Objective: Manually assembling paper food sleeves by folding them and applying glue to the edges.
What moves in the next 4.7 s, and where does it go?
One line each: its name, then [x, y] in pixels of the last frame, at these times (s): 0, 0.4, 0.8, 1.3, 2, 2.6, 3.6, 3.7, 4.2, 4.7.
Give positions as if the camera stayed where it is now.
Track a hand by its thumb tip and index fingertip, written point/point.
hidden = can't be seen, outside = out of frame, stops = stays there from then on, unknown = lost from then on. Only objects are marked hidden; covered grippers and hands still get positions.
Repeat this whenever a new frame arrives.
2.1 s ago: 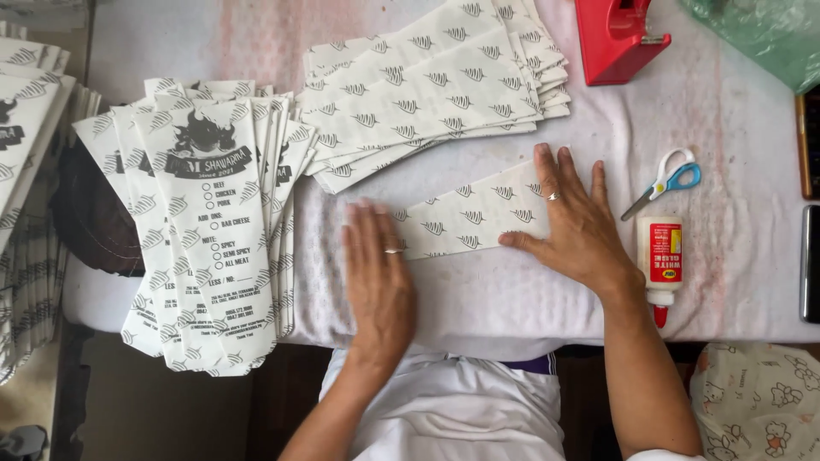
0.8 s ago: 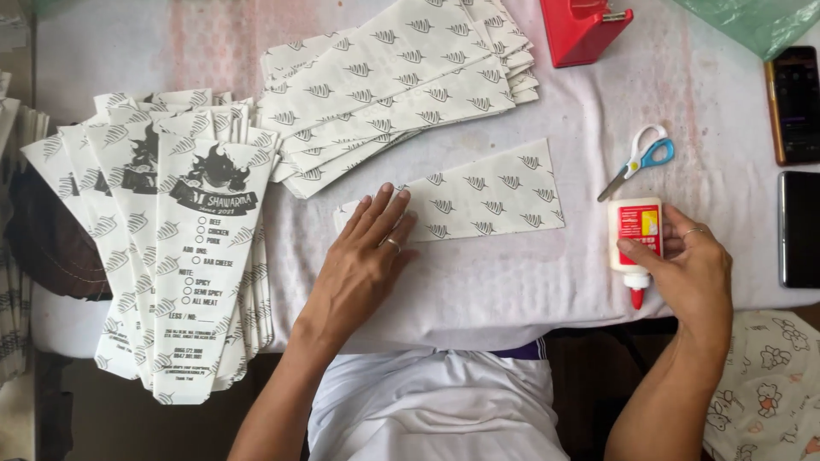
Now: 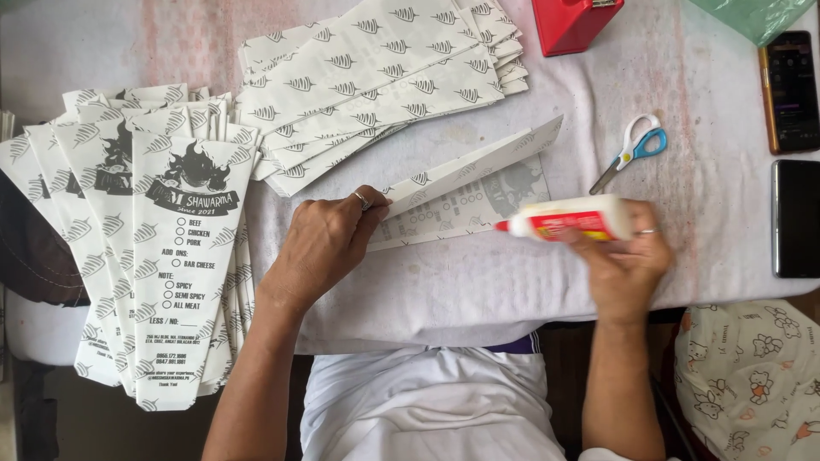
white glue bottle with red cap: [570, 222] [631, 217] [521, 227] [377, 238] [615, 228] stops
printed paper food sleeve: [448, 192] [457, 192] [444, 183] [452, 174] [444, 199] [441, 199] [442, 204] [440, 203] [435, 206] [436, 199]
left hand: [378, 207]/[374, 211] [378, 206]/[374, 208] [374, 196]/[367, 201] [378, 204]/[377, 200] [393, 245]/[397, 247] [392, 244]/[395, 245] [451, 198]/[448, 166] [457, 196]/[441, 166] [326, 257]/[325, 204] [388, 247]/[414, 192]
right hand: [561, 232]/[603, 213] [627, 220]/[667, 217] [526, 230]/[565, 215] [408, 243]/[435, 211] [546, 217]/[539, 217] [520, 219]/[517, 223] [513, 225]/[502, 142] [515, 223]/[505, 140] [494, 247]/[512, 131] [487, 276]/[501, 178]

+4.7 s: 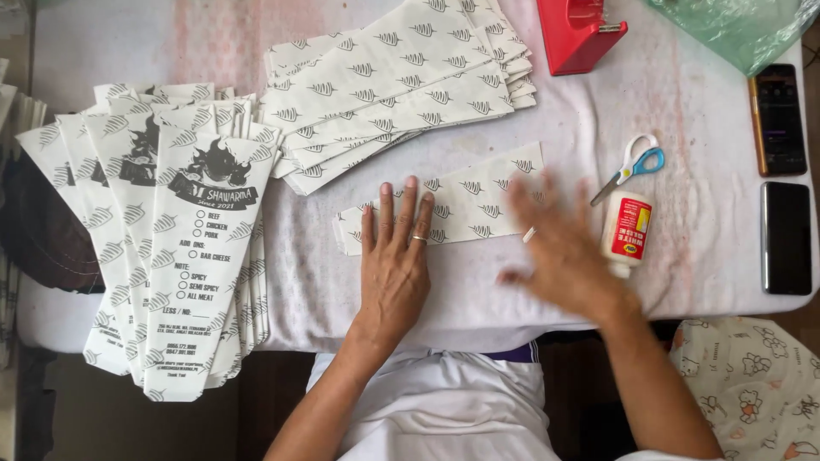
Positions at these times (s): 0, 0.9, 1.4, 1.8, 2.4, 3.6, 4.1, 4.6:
white glue bottle with red cap: [627, 232] [627, 232] [627, 232] [627, 232] [653, 224] [630, 215] [609, 218] [603, 221]
printed paper food sleeve: [448, 205] [209, 229] [185, 233] stops
printed paper food sleeve: [382, 67] [394, 82] [402, 110] [448, 182] [471, 194] stops
left hand: [400, 249]/[429, 196] [152, 236]/[98, 202] [296, 200]/[305, 182] [418, 227]/[423, 198] [423, 241]/[419, 221] [396, 215]/[393, 219] stops
right hand: [494, 280]/[511, 187] [443, 132]/[418, 103] [466, 158]/[461, 136] [516, 209]/[492, 202] [638, 237]/[697, 211] [604, 233]/[642, 213] [584, 236]/[619, 217] [583, 238]/[618, 219]

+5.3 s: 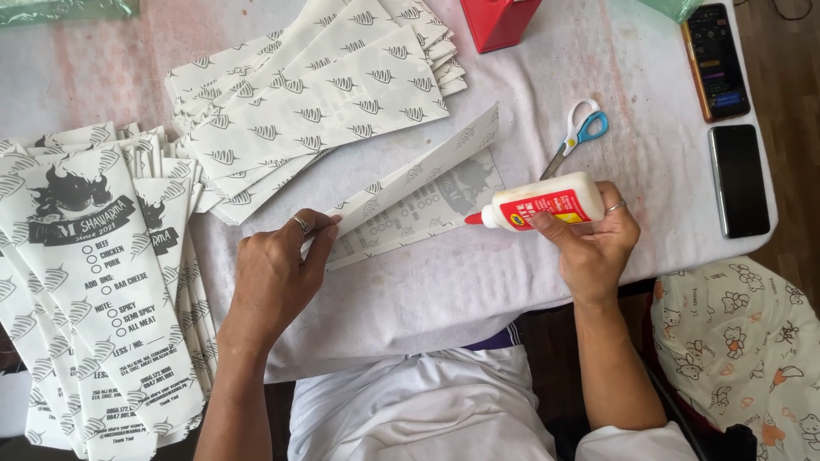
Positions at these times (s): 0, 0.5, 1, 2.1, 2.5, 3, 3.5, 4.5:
white glue bottle with red cap: [543, 206] [597, 194] [498, 216] [573, 206] [548, 210] stops
printed paper food sleeve: [413, 195] [414, 193] [393, 185] [392, 207] [390, 205] [391, 205] [388, 208] [383, 213]
left hand: [326, 227]/[326, 231] [326, 225]/[326, 225] [318, 217]/[317, 224] [347, 259]/[348, 260] [349, 260]/[351, 257] [348, 262]/[353, 258] [364, 279]/[377, 253] [299, 277]/[260, 246]
right hand: [536, 213]/[566, 203] [595, 197]/[628, 194] [501, 219]/[532, 204] [587, 188]/[607, 155] [474, 212]/[467, 219] [472, 211]/[470, 219] [454, 213]/[450, 207] [479, 226]/[456, 119]

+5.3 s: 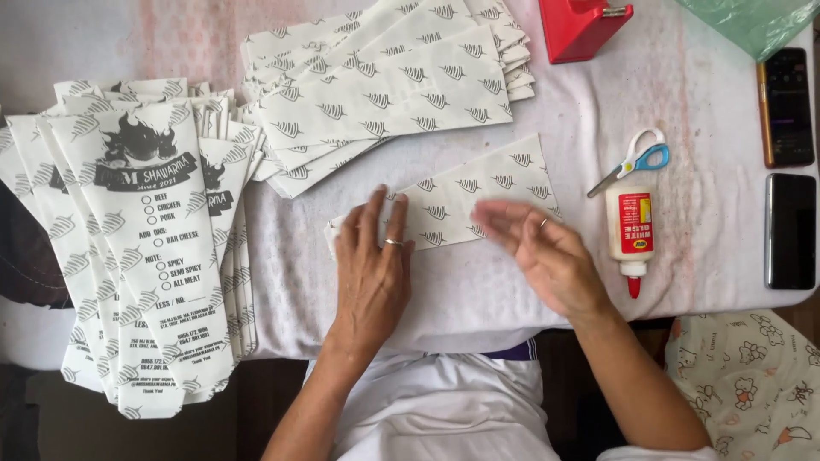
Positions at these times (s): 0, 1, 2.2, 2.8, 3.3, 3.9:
white glue bottle with red cap: [630, 230] [630, 230] [592, 236] [672, 226] [570, 229] [444, 233]
printed paper food sleeve: [448, 202] [156, 238] stops
printed paper food sleeve: [389, 92] [437, 164] [470, 198] [482, 196] [468, 184] [469, 172]
left hand: [404, 239]/[402, 195] [103, 272]/[119, 295] [402, 217]/[397, 225] [396, 206]/[388, 218] [388, 200]/[388, 203] [384, 199]/[386, 197]
right hand: [528, 223]/[491, 207] [510, 189]/[485, 182] [585, 247]/[626, 229] [671, 229]/[710, 238] [564, 235]/[605, 227] [458, 243]/[485, 213]

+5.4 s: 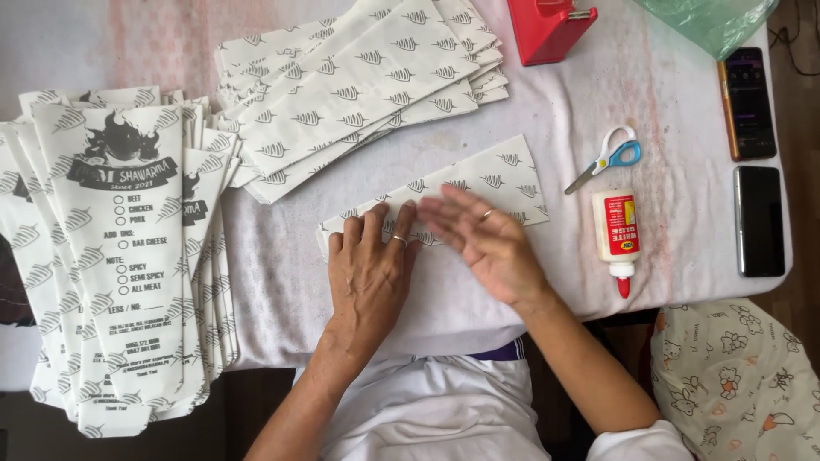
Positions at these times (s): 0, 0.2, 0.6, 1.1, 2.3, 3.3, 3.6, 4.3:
white glue bottle with red cap: [618, 233] [618, 233] [618, 233] [618, 233] [618, 233] [540, 224] [581, 214] [540, 219]
printed paper food sleeve: [439, 199] [439, 200] [437, 206] [437, 204] [131, 241] [132, 260] stops
printed paper food sleeve: [359, 87] [359, 87] [359, 87] [359, 87] [435, 196] [448, 188] [451, 184] [453, 175]
left hand: [412, 242]/[410, 206] [412, 242]/[406, 202] [398, 254]/[406, 199] [467, 237]/[453, 182] [91, 281]/[42, 271] [383, 211]/[381, 213] [373, 202]/[369, 209] [373, 194]/[368, 206]
right hand: [461, 226]/[443, 186] [547, 158]/[562, 119] [466, 214]/[485, 150] [463, 226]/[486, 152] [483, 218]/[444, 208] [533, 238]/[576, 212] [577, 218]/[617, 207] [542, 222]/[577, 212]

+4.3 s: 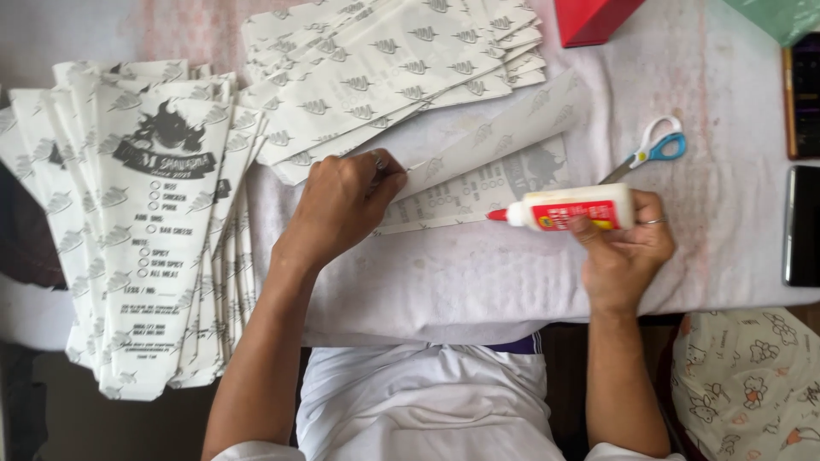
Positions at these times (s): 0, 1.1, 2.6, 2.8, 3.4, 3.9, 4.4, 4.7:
white glue bottle with red cap: [570, 210] [650, 225] [652, 227] [652, 227] [652, 227] [652, 227] [653, 233] [646, 228]
printed paper food sleeve: [480, 160] [460, 180] [440, 201] [442, 198] [445, 261] [140, 238] stops
printed paper food sleeve: [388, 74] [388, 74] [388, 74] [388, 74] [383, 66] [438, 183] [456, 182] [458, 183]
left hand: [397, 176]/[391, 189] [417, 248]/[434, 214] [430, 218]/[429, 203] [461, 250]/[391, 177] [455, 329]/[472, 257] [99, 244]/[41, 223] [409, 228]/[410, 202] [401, 215]/[404, 208]
right hand: [572, 213]/[610, 205] [667, 212]/[707, 186] [478, 231]/[503, 148] [477, 231]/[512, 144] [442, 112]/[416, 58] [525, 207]/[482, 194] [637, 236]/[661, 210] [631, 238]/[667, 221]

